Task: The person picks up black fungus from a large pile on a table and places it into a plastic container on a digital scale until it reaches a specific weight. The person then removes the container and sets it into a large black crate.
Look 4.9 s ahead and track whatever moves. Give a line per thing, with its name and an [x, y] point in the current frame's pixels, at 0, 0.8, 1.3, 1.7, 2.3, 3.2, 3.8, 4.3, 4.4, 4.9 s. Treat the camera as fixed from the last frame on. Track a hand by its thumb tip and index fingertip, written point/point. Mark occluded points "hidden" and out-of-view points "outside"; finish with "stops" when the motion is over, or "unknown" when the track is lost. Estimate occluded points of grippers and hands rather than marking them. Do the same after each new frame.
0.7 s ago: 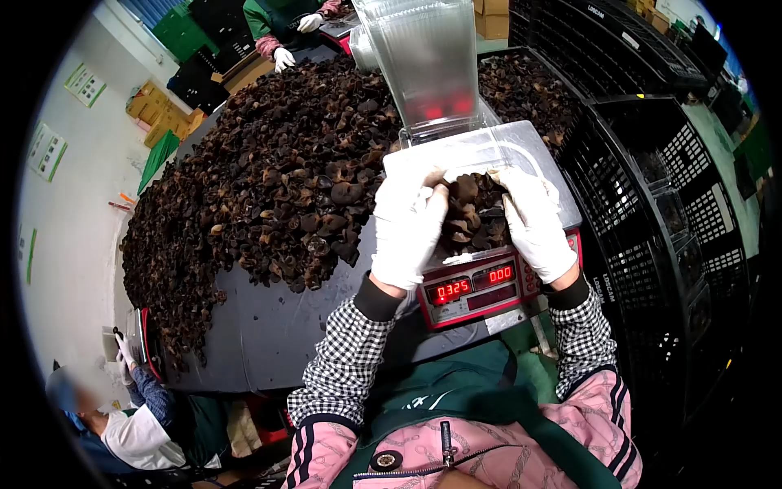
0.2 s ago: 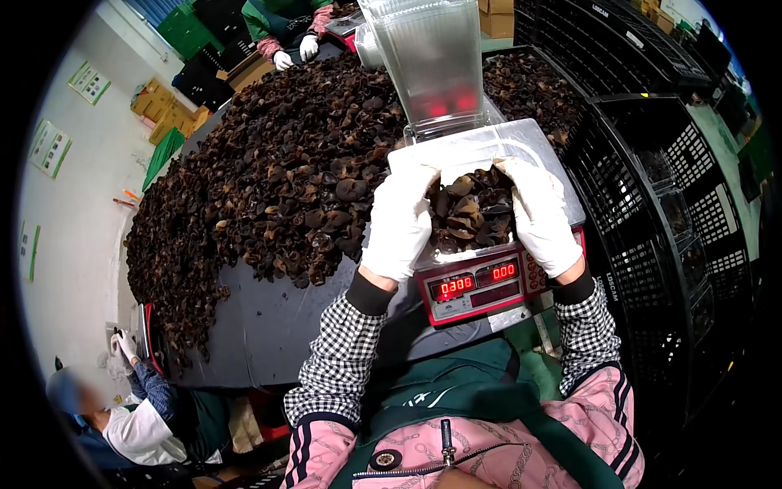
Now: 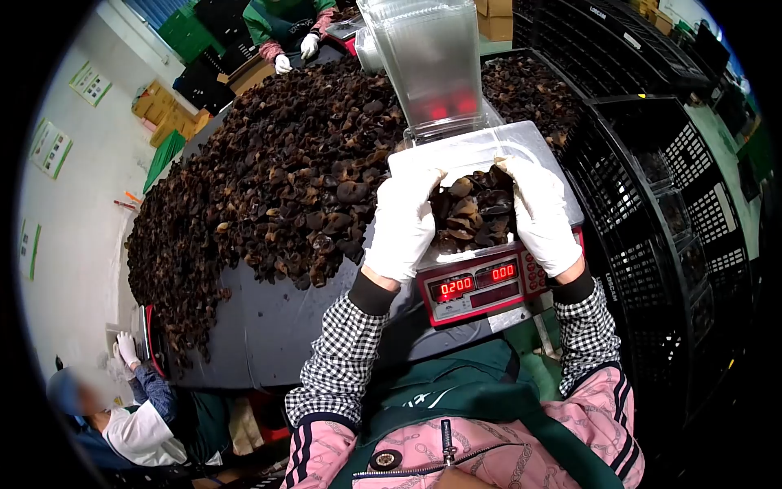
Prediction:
dark piece of black fungus: hidden hidden hidden [567, 232] [592, 258] [566, 272] [573, 292] [576, 275] [577, 267] [556, 255]
left hand: [418, 204]/[449, 174] [387, 231]/[396, 214] [438, 235]/[442, 225] [478, 195]/[475, 187] [414, 148]/[412, 133] [493, 177]/[487, 166] [412, 131]/[386, 122] [400, 127]/[406, 113] [437, 207]/[440, 189] [434, 254]/[402, 213]
right hand: [522, 190]/[503, 164] [566, 206]/[554, 184] [548, 217]/[540, 198] [559, 218]/[557, 193] [603, 229]/[580, 221] [585, 244]/[556, 237] [576, 273]/[572, 246] [586, 236]/[568, 231] [587, 223]/[565, 230] [545, 223]/[538, 231]

